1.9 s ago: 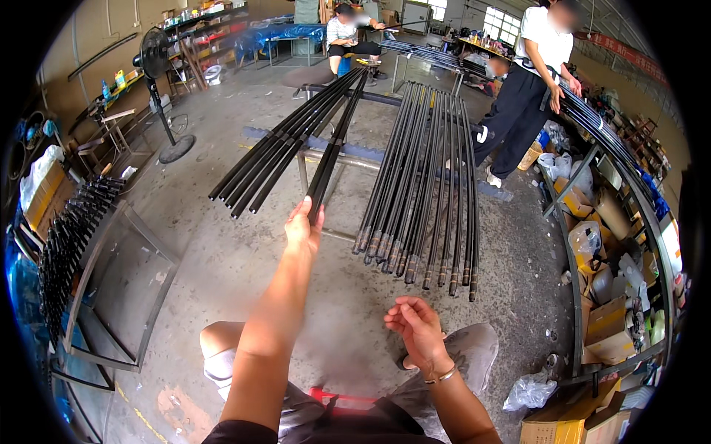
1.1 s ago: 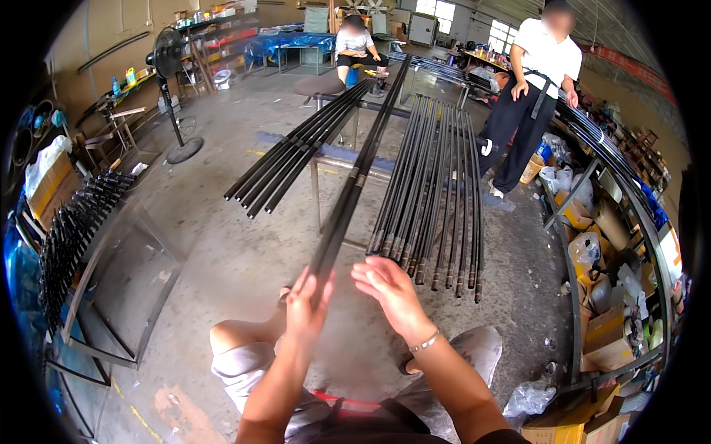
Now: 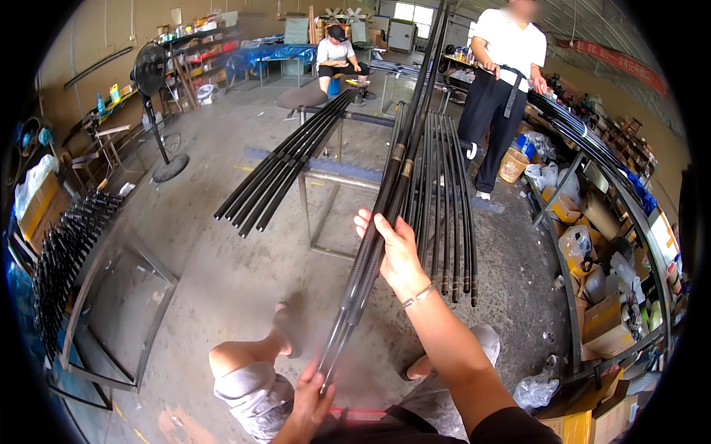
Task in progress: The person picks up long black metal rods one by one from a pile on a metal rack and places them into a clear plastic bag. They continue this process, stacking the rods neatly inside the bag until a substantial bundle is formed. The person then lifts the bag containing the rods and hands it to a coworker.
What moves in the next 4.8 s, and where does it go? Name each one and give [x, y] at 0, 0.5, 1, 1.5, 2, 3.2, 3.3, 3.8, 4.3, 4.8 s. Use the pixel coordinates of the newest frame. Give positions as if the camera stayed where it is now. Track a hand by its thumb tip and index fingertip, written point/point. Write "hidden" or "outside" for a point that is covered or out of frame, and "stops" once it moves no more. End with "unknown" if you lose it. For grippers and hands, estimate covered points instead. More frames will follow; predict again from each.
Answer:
bunch of black rods: [398, 172] [401, 213] [396, 225] [379, 227] [357, 206] [362, 194] [362, 194] [362, 194] [362, 194] hidden
bunch of black rods: [291, 164] [291, 164] [291, 164] [291, 164] [291, 164] [291, 164] [289, 168] [316, 167] [339, 192] [360, 223]
left hand: [321, 373]/[318, 358] [310, 387]/[307, 373] [333, 376]/[328, 362] [295, 401]/[289, 383] [298, 349]/[294, 333] [231, 225]/[245, 226] [239, 223]/[249, 222] [291, 215]/[290, 214] [294, 297]/[297, 289] [302, 358]/[305, 338]
right hand: [379, 215]/[374, 211] [388, 229]/[382, 229] [386, 243]/[375, 242] [349, 277]/[342, 271] [343, 286]/[336, 278] [395, 324]/[388, 320] [394, 325]/[387, 320] [395, 325]/[388, 322] [350, 311]/[347, 301] [320, 304]/[322, 295]

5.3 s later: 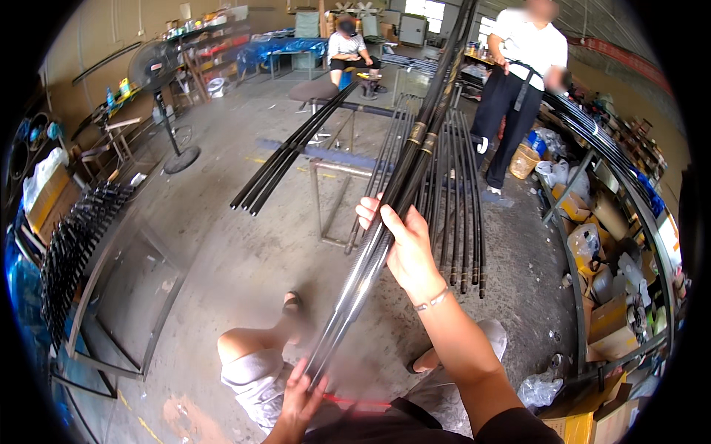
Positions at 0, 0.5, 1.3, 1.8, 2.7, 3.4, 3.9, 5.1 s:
bunch of black rods: [400, 189] [402, 215] [388, 224] [392, 209] [403, 179] hidden hidden hidden
bunch of black rods: [287, 149] [287, 149] [287, 149] [287, 149] [287, 149] [285, 151] [291, 148] [317, 196]
left hand: [306, 377]/[303, 360] [297, 406]/[294, 390] [283, 410]/[280, 393] [289, 386]/[283, 362] [388, 227]/[370, 210] [234, 194]/[230, 205] [239, 192]/[240, 202] [284, 311]/[291, 303]
right hand: [388, 207]/[381, 198] [395, 216]/[389, 216] [359, 252]/[353, 245] [350, 260]/[344, 252] [421, 307]/[414, 300] [412, 319]/[405, 316] [398, 316]/[392, 312] [292, 235]/[290, 223]

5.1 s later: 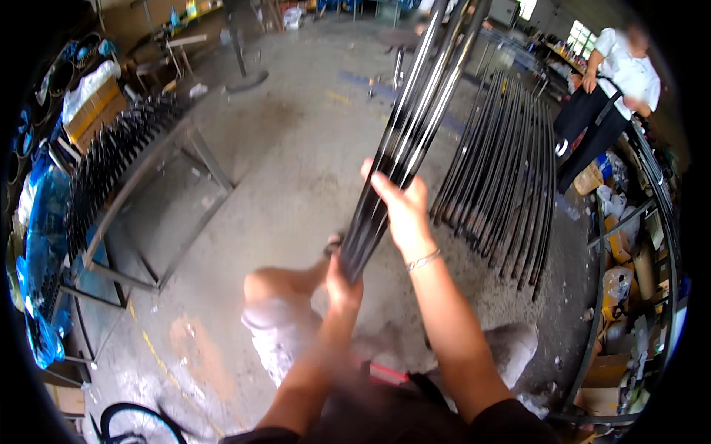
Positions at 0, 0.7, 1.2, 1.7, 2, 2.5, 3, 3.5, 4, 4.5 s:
bunch of black rods: [405, 144] [476, 126] [489, 177] [499, 205] [494, 204] [506, 203] [483, 207] [517, 188] [531, 163] hidden
left hand: [332, 255]/[342, 248] [304, 284]/[322, 291] [274, 339]/[274, 331] [303, 338]/[299, 326] [340, 313]/[337, 303] [316, 328]/[315, 317] [270, 354]/[271, 345] [370, 300]/[365, 273] [460, 204]/[455, 185] [461, 213]/[464, 190]
right hand: [376, 178]/[377, 165] [477, 74]/[463, 61] [473, 156]/[460, 151] [509, 152]/[487, 148] [474, 203]/[454, 192] [429, 236]/[417, 230] [382, 267]/[372, 259] [456, 180]/[443, 180] [527, 198]/[523, 193] [562, 295]/[560, 291]

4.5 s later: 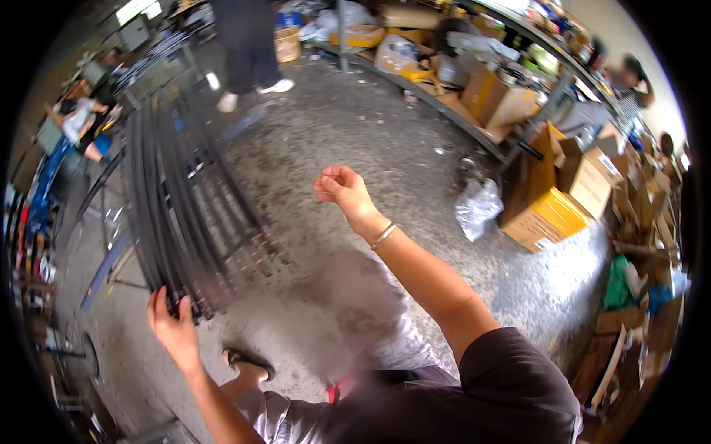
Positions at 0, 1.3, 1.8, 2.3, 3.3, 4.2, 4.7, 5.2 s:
clear plastic bag: [479, 206] [478, 207] [437, 150] [447, 60] [207, 330] [133, 248] [201, 304] [251, 336]
left hand: [183, 300]/[163, 288] [117, 426]/[105, 426] [147, 413]/[139, 410] [161, 392]/[150, 379] [120, 331]/[108, 309] [142, 371]/[129, 325] [163, 385]/[137, 371] [183, 427]/[157, 386]
right hand: [330, 177]/[328, 173] [468, 231]/[475, 223] [474, 173]/[468, 170] [480, 91]/[449, 78] [291, 243]/[265, 200] [244, 242]/[240, 198] [312, 179]/[316, 149] [310, 169]/[293, 167]

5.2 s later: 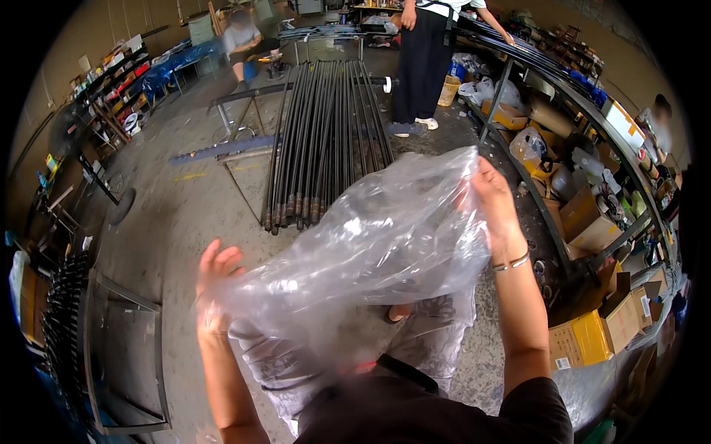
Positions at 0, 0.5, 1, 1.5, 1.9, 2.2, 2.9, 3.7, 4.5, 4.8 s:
large bundle of black rods: [327, 139] [327, 139] [327, 139] [327, 139] [324, 142] [309, 141] [288, 142] stops
clear plastic bag: [372, 244] [360, 285] [370, 261] [366, 305] [258, 242] stops
left hand: [226, 283]/[225, 244] [315, 274]/[303, 220] [328, 212]/[313, 200] [281, 290]/[296, 293] [297, 284]/[298, 267] [270, 227]/[271, 220] [291, 212]/[292, 193] [286, 197]/[276, 191] [295, 204]/[278, 190] [295, 203]/[277, 190]
right hand: [477, 166]/[466, 161] [388, 223]/[376, 210] [448, 279]/[468, 234] [458, 262]/[434, 237] [398, 174]/[388, 185] [382, 177]/[380, 177] [317, 160]/[324, 156] [313, 148]/[329, 137] [342, 173]/[355, 164] [348, 167]/[361, 155]

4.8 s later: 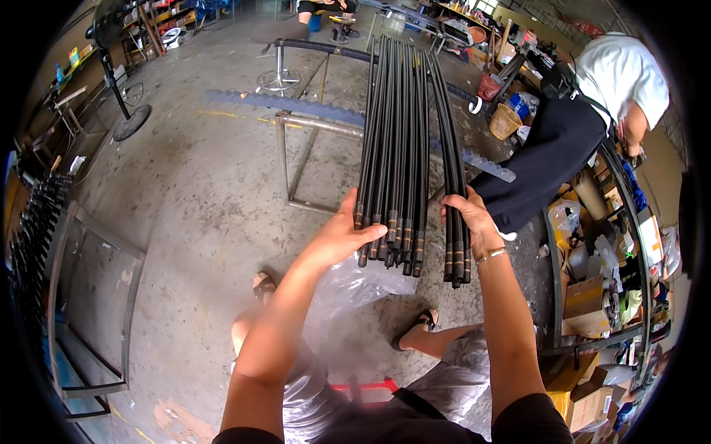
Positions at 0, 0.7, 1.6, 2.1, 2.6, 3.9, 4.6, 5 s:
left hand: [386, 229]/[353, 192] [388, 227]/[359, 192] [380, 229]/[346, 188] [358, 260]/[338, 197] [351, 263]/[338, 197] [341, 260]/[340, 205] [362, 226]/[338, 200] [366, 216]/[343, 194]
right hand: [446, 199]/[454, 185] [411, 161]/[425, 154] [440, 184]/[416, 190] [449, 196]/[423, 199] [449, 263]/[429, 255] [380, 284]/[367, 268] [449, 214]/[457, 199] [445, 209]/[456, 193]

